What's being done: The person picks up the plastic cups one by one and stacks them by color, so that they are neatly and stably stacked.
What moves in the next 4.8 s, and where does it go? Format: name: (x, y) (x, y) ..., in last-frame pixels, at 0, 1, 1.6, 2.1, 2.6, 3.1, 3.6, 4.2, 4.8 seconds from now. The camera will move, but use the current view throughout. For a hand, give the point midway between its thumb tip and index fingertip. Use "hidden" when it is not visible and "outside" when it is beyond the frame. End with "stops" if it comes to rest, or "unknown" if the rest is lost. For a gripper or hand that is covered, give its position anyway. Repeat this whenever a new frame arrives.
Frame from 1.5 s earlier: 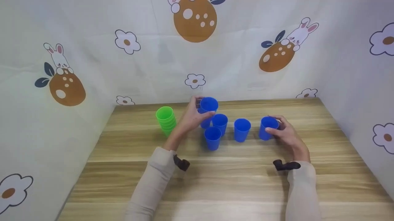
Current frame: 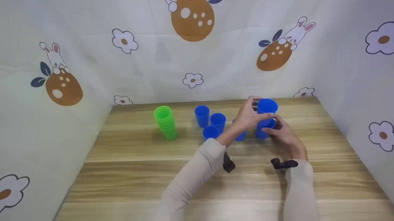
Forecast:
blue plastic cup: (266, 110) (266, 122) stops
blue plastic cup: (211, 134) (211, 134) (211, 134) (211, 134) (211, 134) (210, 136) (213, 136) (225, 131) (245, 123)
left hand: (265, 107) (264, 110) (235, 110) (213, 119) (209, 128) (208, 134) (211, 134) (224, 129) (245, 121)

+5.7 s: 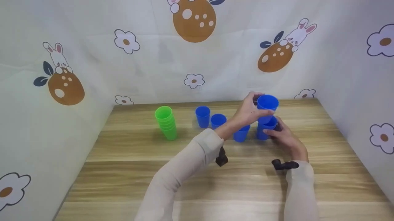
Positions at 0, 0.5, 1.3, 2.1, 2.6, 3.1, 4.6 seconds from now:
blue plastic cup: (267, 107) (270, 111) (268, 120) stops
blue plastic cup: (203, 117) (203, 117) (203, 117) (203, 117) (203, 117) (204, 117) (208, 101)
left hand: (266, 104) (269, 109) (249, 100) (204, 98) (198, 109) (198, 116) (206, 99)

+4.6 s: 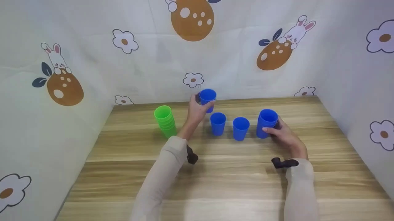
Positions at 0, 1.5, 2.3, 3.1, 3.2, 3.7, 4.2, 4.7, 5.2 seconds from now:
blue plastic cup: (207, 100) (268, 103) (269, 115) stops
left hand: (205, 98) (265, 98) (262, 104) (224, 106) (219, 106) (210, 113) (213, 119) (216, 123) (219, 117)

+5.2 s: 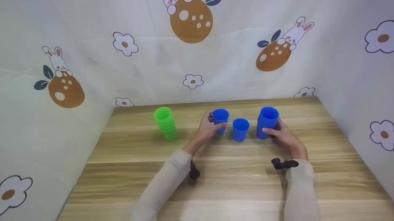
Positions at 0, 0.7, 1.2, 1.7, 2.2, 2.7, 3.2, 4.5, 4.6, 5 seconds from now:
blue plastic cup: (220, 120) (241, 100) (267, 96) (271, 105) (270, 113) stops
blue plastic cup: (240, 130) (240, 130) (240, 130) (240, 130) (240, 130) (240, 130) (240, 130) (242, 115) (243, 111) (252, 100)
left hand: (219, 119) (240, 98) (266, 95) (270, 103) (256, 106) (241, 113) (238, 123) (241, 112) (241, 109) (251, 97)

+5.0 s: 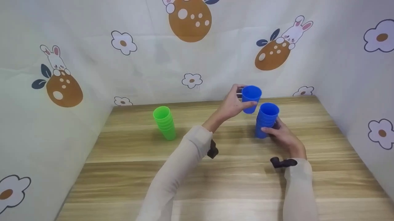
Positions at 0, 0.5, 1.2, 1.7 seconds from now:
blue plastic cup: (251, 99) (266, 93) (271, 104) (270, 110)
left hand: (249, 96) (265, 90) (270, 101) (264, 106)

